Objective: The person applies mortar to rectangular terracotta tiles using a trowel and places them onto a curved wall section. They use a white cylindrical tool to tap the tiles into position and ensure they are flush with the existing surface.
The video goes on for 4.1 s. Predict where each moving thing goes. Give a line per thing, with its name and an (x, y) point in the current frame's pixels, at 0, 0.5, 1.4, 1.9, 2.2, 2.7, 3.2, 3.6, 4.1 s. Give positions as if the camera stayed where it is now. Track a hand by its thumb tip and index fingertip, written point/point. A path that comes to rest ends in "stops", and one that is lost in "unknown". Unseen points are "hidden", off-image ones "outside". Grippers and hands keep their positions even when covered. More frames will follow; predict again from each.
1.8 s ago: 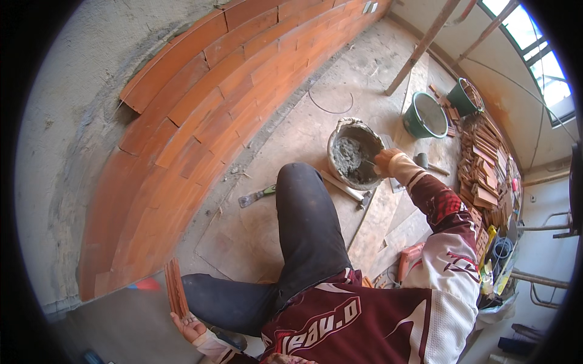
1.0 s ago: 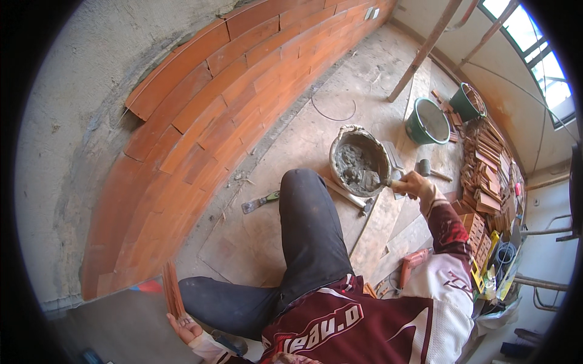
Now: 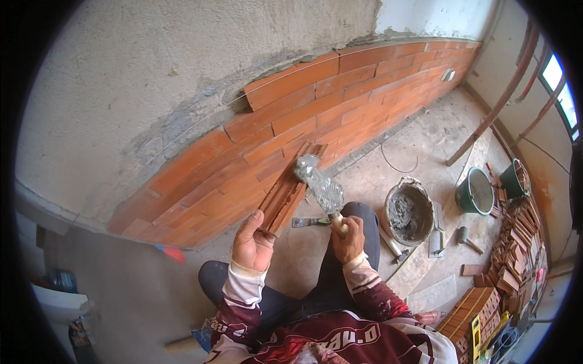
terracotta tile: (291, 189) (248, 215) (276, 226) (341, 191) (331, 180) (284, 187) (253, 236) (251, 243) (265, 241)
wooden-handled trowel: (328, 198) (424, 217) (421, 230) (403, 191) (350, 193) (409, 202) (420, 220) (410, 228) (408, 228)
left hand: (256, 213)/(260, 203) (222, 240)/(225, 231) (248, 246)/(252, 241) (314, 205)/(317, 203) (306, 193)/(309, 193) (268, 208)/(272, 205) (232, 254)/(237, 246) (228, 260)/(232, 257) (241, 257)/(244, 255)
right hand: (334, 226)/(346, 218) (427, 230)/(433, 227) (435, 237)/(436, 249) (403, 234)/(403, 224) (350, 229)/(364, 217) (412, 227)/(416, 220) (427, 226)/(428, 229) (418, 232)/(420, 237) (415, 233)/(417, 236)

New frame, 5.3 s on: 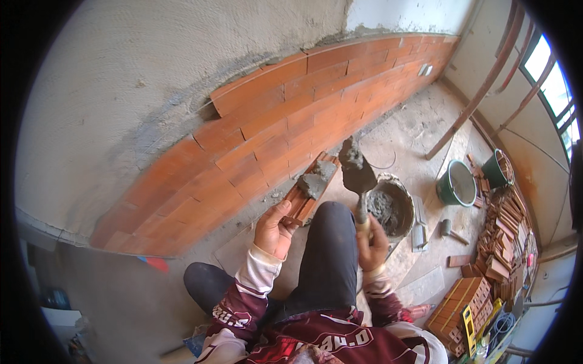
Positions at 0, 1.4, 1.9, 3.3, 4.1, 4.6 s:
terracotta tile: (310, 188) (215, 190) (189, 160) (173, 144) (173, 142) (172, 136)
wooden-handled trowel: (359, 185) (399, 234) stops
left hand: (286, 204)/(287, 202) (172, 214)/(178, 201) (142, 187)/(154, 179) (138, 180)/(123, 172) (138, 170)/(118, 169) (132, 171)/(129, 173)
right hand: (361, 234)/(368, 217) (290, 186)/(298, 153) (231, 140)/(235, 122) (215, 121)/(225, 110) (212, 116)/(225, 114) (205, 115)/(222, 115)

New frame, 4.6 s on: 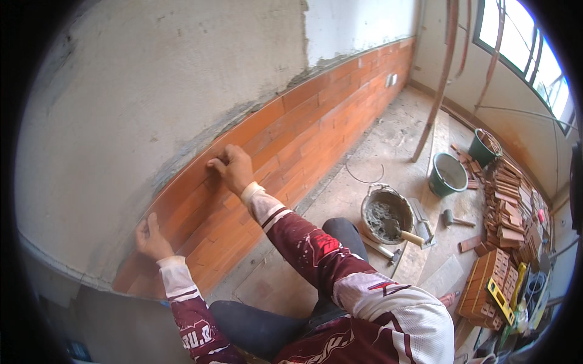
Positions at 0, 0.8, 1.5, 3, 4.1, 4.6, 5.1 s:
terracotta tile: (185, 182) (186, 187) (186, 183) (172, 194) (189, 184) stops
white-handled hammer: (379, 248) (379, 248) hidden (388, 250) (228, 231) (216, 225) (237, 204)
left hand: (152, 215)/(149, 218) (165, 219)/(160, 223) (166, 216)/(161, 220) (164, 219)/(157, 222) (172, 218)/(162, 220) stops
right hand: (211, 161)/(224, 159) (215, 160)/(227, 159) (232, 166)/(243, 169) (399, 262)/(404, 254) (274, 263)/(267, 245) (252, 255)/(246, 237) (264, 239)/(266, 220)

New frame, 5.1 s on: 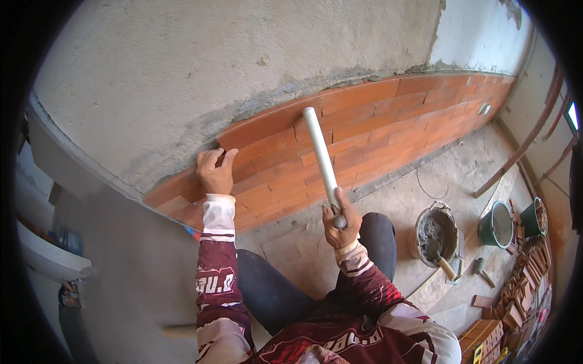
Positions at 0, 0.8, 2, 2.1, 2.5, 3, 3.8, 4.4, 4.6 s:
white-handled hammer: (324, 166) (299, 174) (335, 165) (327, 166) (329, 165) (329, 174) (318, 164) (277, 184) (289, 179)
left hand: (234, 151)/(223, 150) (230, 145)/(225, 149) (230, 148)/(224, 149) (230, 147)/(223, 149) (228, 148)/(221, 149) (217, 148)/(213, 145) (237, 150)/(224, 152) stops
right hand: (329, 211)/(342, 193) (310, 219)/(318, 199) (332, 208)/(343, 191) (332, 208)/(342, 191) (330, 208)/(339, 190) (333, 217)/(344, 198) (325, 210)/(336, 191) (297, 224)/(297, 206) (305, 221)/(310, 203)

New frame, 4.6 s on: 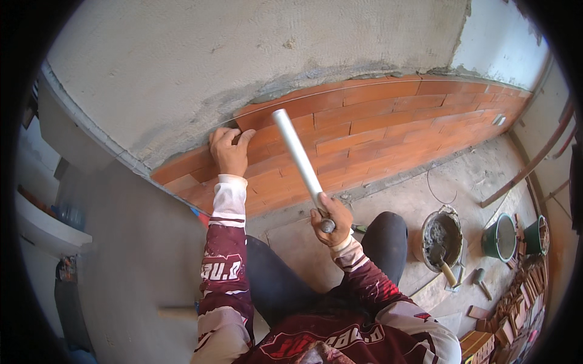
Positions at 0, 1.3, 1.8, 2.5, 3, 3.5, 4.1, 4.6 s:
white-handled hammer: (303, 167) (291, 174) (334, 165) (347, 155) (349, 152) (342, 153) (328, 148) (317, 160)
right hand: (315, 211)/(323, 193) (303, 218)/(309, 198) (324, 212)/(341, 194) (334, 199)/(351, 181) (336, 197)/(354, 180) (335, 198)/(352, 180) (327, 197)/(344, 176) (322, 208)/(333, 189)

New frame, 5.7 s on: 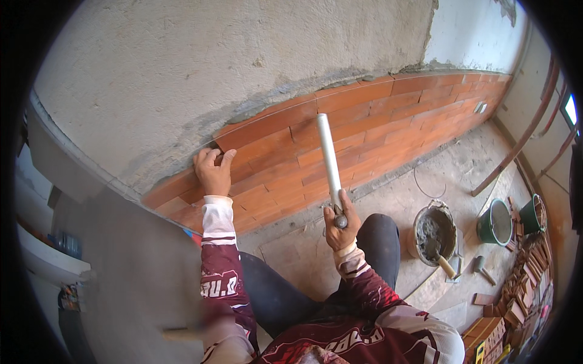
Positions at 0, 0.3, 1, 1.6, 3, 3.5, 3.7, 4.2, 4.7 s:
white-handled hammer: (332, 167) (330, 166) (403, 261) (391, 282) hidden hidden hidden hidden (387, 286)
left hand: (234, 151)/(222, 152) (233, 152)/(222, 153) (229, 152)/(223, 154) (212, 153)/(201, 153) (251, 192)/(243, 184) (257, 230)/(244, 218) (234, 174)/(221, 163) (226, 159)/(216, 151) (221, 163)/(212, 154)
right hand: (328, 209)/(343, 191) (327, 208)/(342, 188) (401, 286)/(400, 275) (405, 295)/(409, 279) (423, 250)/(429, 239) (389, 268)/(402, 251) (388, 267)/(401, 251) (403, 259)/(413, 246) (387, 273)/(391, 269)

